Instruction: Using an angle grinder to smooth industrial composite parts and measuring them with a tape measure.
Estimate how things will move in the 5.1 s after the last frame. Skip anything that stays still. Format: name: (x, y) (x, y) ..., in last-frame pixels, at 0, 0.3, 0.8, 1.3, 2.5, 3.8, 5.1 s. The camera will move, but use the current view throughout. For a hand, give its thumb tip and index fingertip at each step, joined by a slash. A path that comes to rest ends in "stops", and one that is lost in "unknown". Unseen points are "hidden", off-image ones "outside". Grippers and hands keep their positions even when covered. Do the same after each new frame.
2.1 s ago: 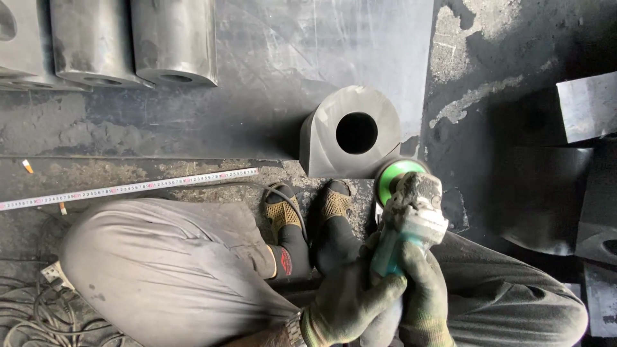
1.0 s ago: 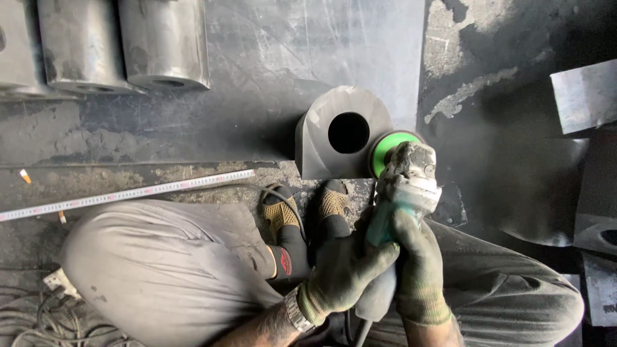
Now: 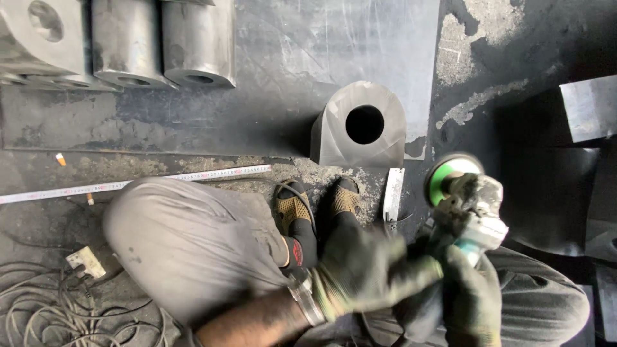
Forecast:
angle grinder with green disc: (457, 236) (453, 245) (405, 248) (371, 226) (405, 238) (389, 233) (395, 251)
gray composite block with hole: (361, 126) (363, 131) (358, 142) stops
left hand: (431, 267)/(396, 250) (360, 132)/(320, 98) (353, 132)/(355, 89) (344, 106)/(354, 95) (341, 100)/(351, 97) (337, 101)/(347, 98) (338, 96)/(350, 93)
right hand: (455, 257)/(447, 248) (460, 259)/(449, 239) (395, 266)/(392, 247) (365, 251)/(370, 231) (394, 251)/(397, 230) (379, 254)/(380, 234) (386, 278)/(388, 251)

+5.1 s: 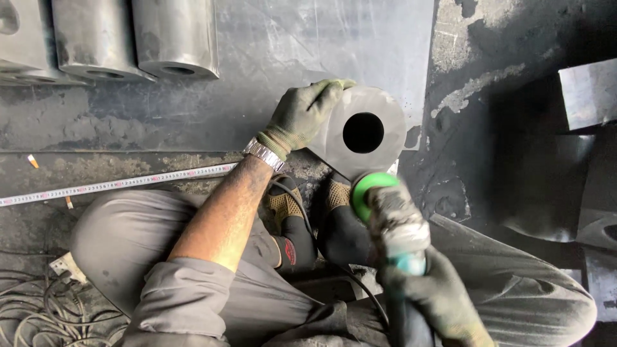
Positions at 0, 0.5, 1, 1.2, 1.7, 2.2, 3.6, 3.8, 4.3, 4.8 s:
angle grinder with green disc: (400, 251) (444, 223) (406, 234) (398, 230) (409, 228) (408, 222) (416, 218) (380, 228) (389, 224) (386, 221)
left hand: (340, 84)/(352, 81) (348, 94)/(339, 81) (352, 82)/(351, 73) (339, 71)/(348, 78) (328, 59)/(345, 78) (322, 57)/(348, 77) (320, 54)/(346, 78) stops
right hand: (391, 280)/(392, 250) (431, 253)/(427, 230) (401, 255)/(401, 232) (387, 250)/(388, 230) (397, 249)/(396, 227) (392, 241)/(395, 223) (406, 239)/(406, 216) (378, 253)/(380, 227) (382, 249)/(387, 224) (377, 248)/(381, 225)

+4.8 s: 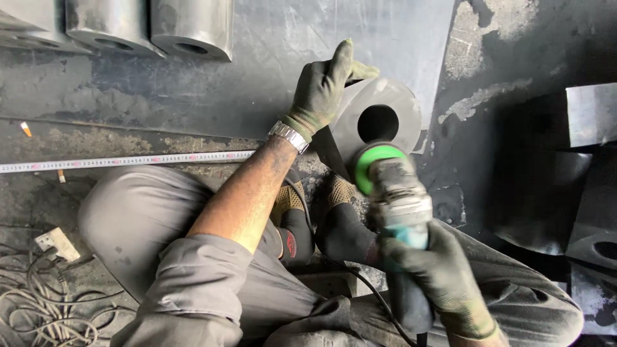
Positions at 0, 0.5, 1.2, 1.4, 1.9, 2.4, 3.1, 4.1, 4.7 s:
angle grinder with green disc: (401, 224) (415, 210) (490, 232) (468, 241) (412, 224) (372, 210) (413, 214) (435, 218) (413, 236)
gray composite block with hole: (371, 126) (374, 126) (377, 128) (379, 125) (358, 119) (365, 121) (364, 121) (369, 121) (360, 119)
left hand: (351, 45)/(372, 74) (352, 45)/(373, 74) (357, 45)/(373, 72) (365, 79)/(345, 63) (354, 106)/(350, 66) (327, 67)/(350, 62) (338, 60)/(354, 72) (341, 56)/(353, 68) (350, 115)/(341, 42)
right hand: (392, 251)/(395, 227) (397, 235)/(399, 211) (486, 248)/(478, 237) (470, 258)/(463, 240) (404, 240)/(403, 225) (367, 234)/(368, 213) (401, 230)/(400, 209) (430, 241)/(426, 220) (405, 255)/(406, 233)

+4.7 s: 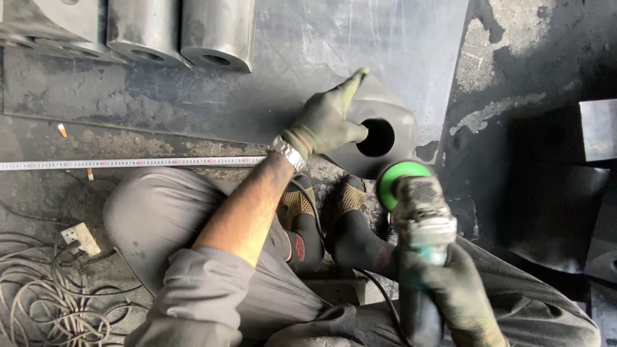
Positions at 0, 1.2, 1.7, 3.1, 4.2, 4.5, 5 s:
angle grinder with green disc: (421, 243) (411, 241) (415, 238) (426, 237) (410, 256) (463, 232) (419, 223)
left hand: (362, 125)/(355, 58) (362, 98)/(374, 82) (365, 98)/(376, 81) (361, 94)/(374, 77) stops
right hand: (414, 261)/(414, 240) (404, 261)/(402, 238) (409, 253)/(406, 230) (416, 258)/(411, 235) (404, 275)/(400, 248) (454, 245)/(446, 232) (408, 235)/(403, 218)

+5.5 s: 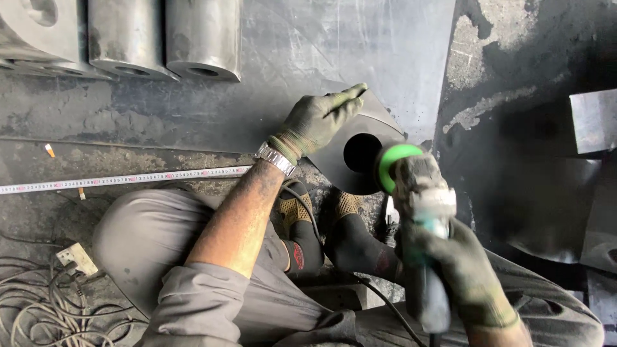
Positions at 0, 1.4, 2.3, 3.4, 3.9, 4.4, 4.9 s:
angle grinder with green disc: (422, 222) (425, 264) (370, 259) (420, 243) (405, 233) (402, 236) (441, 252)
gray composite block with hole: (359, 143) (341, 140) (349, 144) (342, 138) stops
left hand: (351, 107)/(366, 88) (324, 177)/(339, 166) (338, 142)/(307, 100) (373, 210)/(352, 223) (400, 287)/(391, 284) (402, 296)/(393, 290) (431, 340)/(421, 321)
right hand: (417, 239)/(409, 221) (420, 273)/(412, 258) (362, 279)/(363, 251) (418, 251)/(407, 238) (402, 239)/(392, 228) (403, 248)/(396, 237) (462, 272)/(440, 248)

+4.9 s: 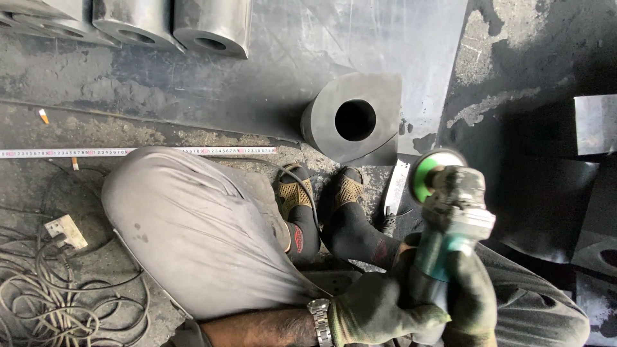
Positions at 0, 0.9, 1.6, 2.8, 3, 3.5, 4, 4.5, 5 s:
angle grinder with green disc: (444, 237) (410, 224) (417, 213) (423, 220) (401, 221) (422, 208) (462, 208) (435, 204) (435, 205)
left hand: (435, 319)/(422, 303) (400, 289)/(399, 288) (402, 276)/(404, 269) (414, 289)/(412, 282) (408, 291)/(412, 285) (420, 281)/(420, 276) (450, 286)/(446, 271) (425, 268)/(429, 262) (424, 277)/(427, 270)
right hand: (464, 257)/(442, 235) (417, 238)/(401, 218) (426, 231)/(411, 214) (426, 227)/(409, 216) (411, 230)/(396, 217) (426, 215)/(412, 205) (449, 219)/(455, 199) (415, 217)/(426, 201) (414, 221)/(424, 202)

